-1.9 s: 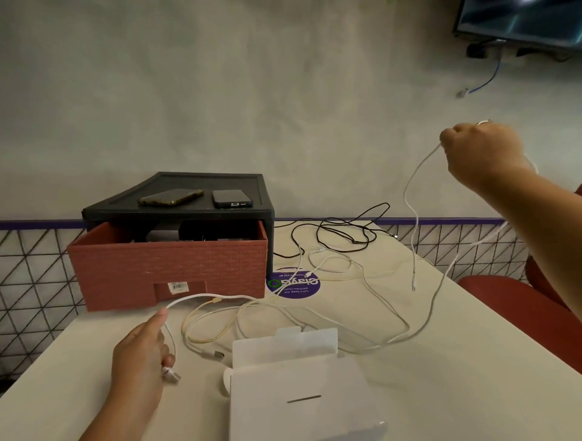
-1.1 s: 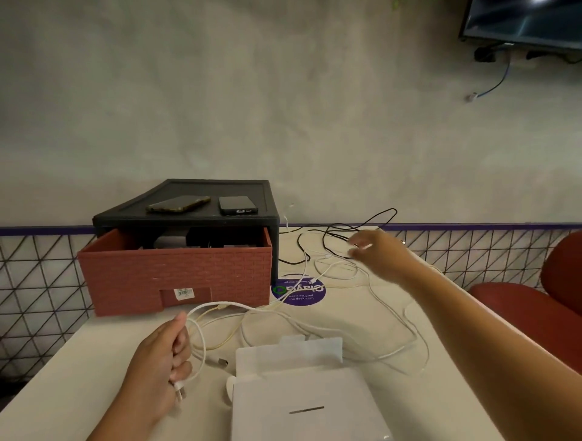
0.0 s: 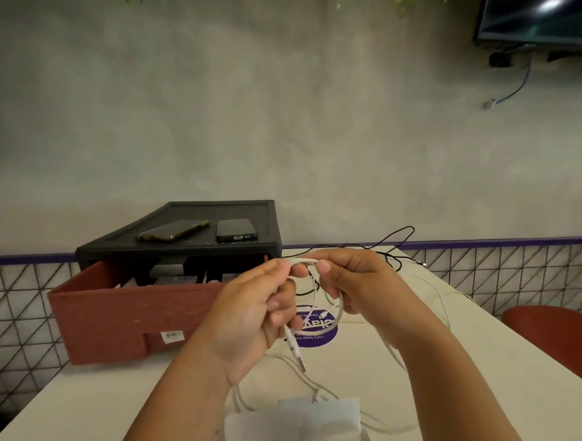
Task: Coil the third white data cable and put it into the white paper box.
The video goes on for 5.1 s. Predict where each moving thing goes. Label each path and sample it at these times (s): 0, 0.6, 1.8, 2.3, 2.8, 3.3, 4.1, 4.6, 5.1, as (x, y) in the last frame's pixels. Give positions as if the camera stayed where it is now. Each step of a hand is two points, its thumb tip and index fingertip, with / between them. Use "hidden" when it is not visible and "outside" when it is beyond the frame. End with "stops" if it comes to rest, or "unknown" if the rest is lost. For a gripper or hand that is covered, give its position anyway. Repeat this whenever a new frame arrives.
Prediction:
white USB data cable: (313, 291) (313, 266) (301, 260) (301, 263) (277, 270) (247, 275) (292, 287) (292, 292) (296, 283)
left hand: (292, 264)/(309, 276) (289, 280)/(291, 271) (272, 269)/(286, 257) (290, 251)/(284, 241) (267, 304)/(283, 251) (255, 238)/(261, 213) (278, 234)/(271, 287) (281, 263)/(307, 272) (279, 248)/(272, 292)
right hand: (313, 258)/(292, 257) (321, 231)/(310, 248) (321, 236)/(312, 253) (315, 237)/(303, 254) (305, 243)/(302, 266) (286, 334)/(309, 353) (292, 256)/(307, 274) (311, 264)/(299, 280) (315, 255)/(308, 272)

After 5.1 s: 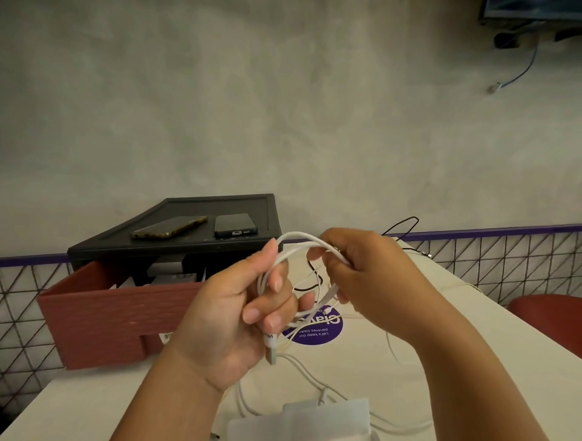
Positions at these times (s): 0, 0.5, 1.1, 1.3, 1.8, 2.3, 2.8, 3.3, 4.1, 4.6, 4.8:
white USB data cable: (298, 280) (291, 277) (224, 248) (231, 247) (228, 267) (300, 284) (313, 277) (317, 277) (175, 232) (213, 250) (249, 258)
left hand: (279, 243)/(272, 291) (272, 231)/(284, 268) (192, 241)/(242, 230) (199, 234)/(247, 223) (228, 233)/(238, 203) (294, 257)/(299, 312) (304, 268)/(308, 289) (309, 271)/(284, 322) (137, 208)/(174, 188) (231, 236)/(237, 208) (277, 259)/(291, 254)
right hand: (319, 249)/(312, 268) (373, 211)/(368, 237) (360, 210)/(346, 204) (325, 263)/(321, 284) (272, 331)/(302, 349) (275, 294)/(296, 259) (308, 263)/(321, 272) (312, 256)/(304, 249) (314, 286)/(285, 290) (276, 334)/(277, 343) (289, 289)/(308, 300)

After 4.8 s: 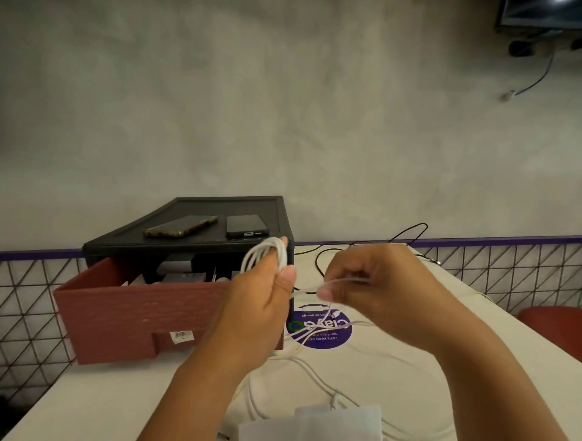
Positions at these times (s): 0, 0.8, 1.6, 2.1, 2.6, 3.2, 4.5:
white USB data cable: (268, 259) (248, 243) (227, 241) (264, 256) (285, 254) (321, 275) (230, 249)
left hand: (295, 262)/(309, 257) (222, 209)/(248, 235) (202, 213)/(230, 186) (307, 266)/(299, 279) (307, 257)/(294, 288) (304, 253)/(282, 299) (200, 217)/(233, 197)
right hand: (307, 292)/(328, 304) (340, 240)/(336, 255) (285, 309)/(291, 333) (318, 272)/(304, 283) (368, 221)/(352, 224) (365, 224)/(349, 242) (294, 318)/(284, 334)

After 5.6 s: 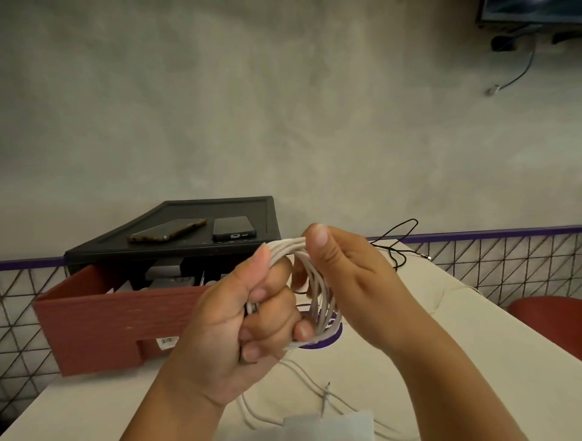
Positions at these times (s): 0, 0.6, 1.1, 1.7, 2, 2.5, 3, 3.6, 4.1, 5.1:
white USB data cable: (298, 289) (302, 290) (297, 281) (311, 289) (331, 298) (289, 275) (273, 269) (282, 273) (291, 314) (287, 293)
left hand: (280, 247)/(288, 287) (282, 247)/(290, 282) (278, 231)/(279, 288) (285, 242)/(278, 296) (294, 253)/(300, 301) (238, 234)/(260, 287) (233, 228)/(240, 287) (258, 236)/(278, 293) (293, 280)/(288, 313) (280, 266)/(288, 283)
right hand: (300, 222)/(303, 273) (286, 232)/(310, 272) (293, 246)/(308, 270) (393, 195)/(382, 211) (357, 205)/(359, 216) (292, 255)/(276, 268) (256, 297)/(249, 287) (288, 304)/(290, 320) (298, 269)/(322, 296) (296, 264)/(292, 276)

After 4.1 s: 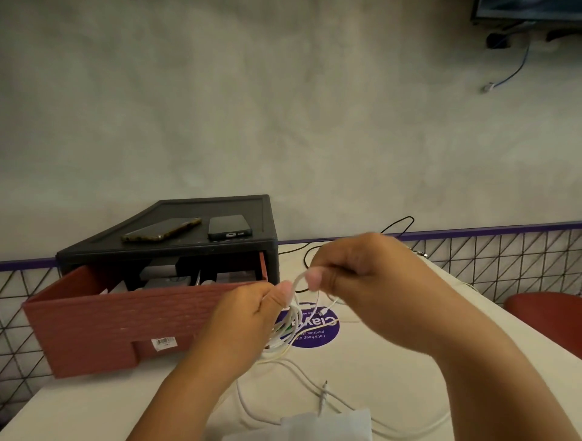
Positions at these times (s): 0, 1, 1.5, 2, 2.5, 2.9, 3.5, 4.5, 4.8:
white USB data cable: (287, 314) (283, 292) (276, 285) (278, 282) (278, 276) (229, 279) (265, 281) (256, 284) (276, 291)
left hand: (289, 278)/(284, 312) (275, 265)/(284, 282) (263, 261)/(273, 277) (278, 256)/(290, 264) (291, 265)/(301, 266) (246, 253)/(251, 261) (301, 281)/(293, 278) (274, 261)/(275, 260) (274, 281)/(275, 277)
right hand: (294, 268)/(318, 295) (293, 263)/(288, 274) (308, 236)/(300, 246) (292, 251)/(268, 252) (282, 283)/(269, 275) (331, 292)/(288, 225) (289, 316)/(258, 218) (349, 259)/(300, 237) (359, 239)/(315, 230)

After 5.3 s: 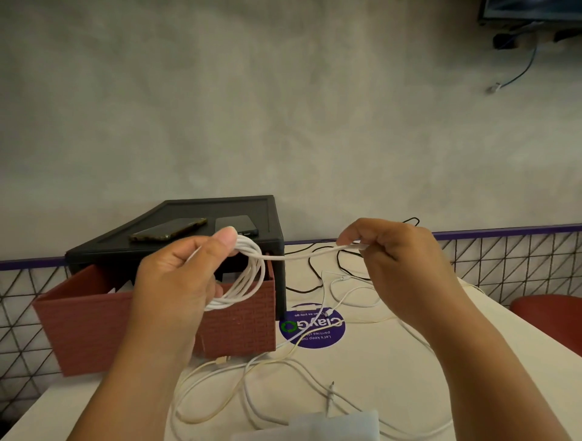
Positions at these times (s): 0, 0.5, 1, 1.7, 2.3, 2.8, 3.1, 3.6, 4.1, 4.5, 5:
white USB data cable: (233, 271) (228, 270) (275, 296) (268, 282) (286, 275) (298, 272) (298, 274) (291, 268) (229, 256) (267, 267) (265, 266)
left hand: (232, 234)/(246, 248) (241, 241)/(241, 247) (267, 274)/(283, 290) (245, 239)/(256, 267) (281, 230)/(299, 273) (296, 254)/(318, 259) (305, 252)/(316, 263) (296, 255)/(315, 260) (229, 216)/(241, 230) (264, 225)/(280, 243) (251, 230)/(273, 247)
right hand: (372, 244)/(332, 245) (371, 256)/(340, 248) (384, 231)/(381, 234) (306, 281)/(297, 242) (275, 267)/(286, 247) (286, 265)/(289, 248) (278, 267)/(277, 262) (272, 271)/(280, 277) (269, 272)/(264, 266) (262, 264)/(277, 269) (262, 291)/(273, 266)

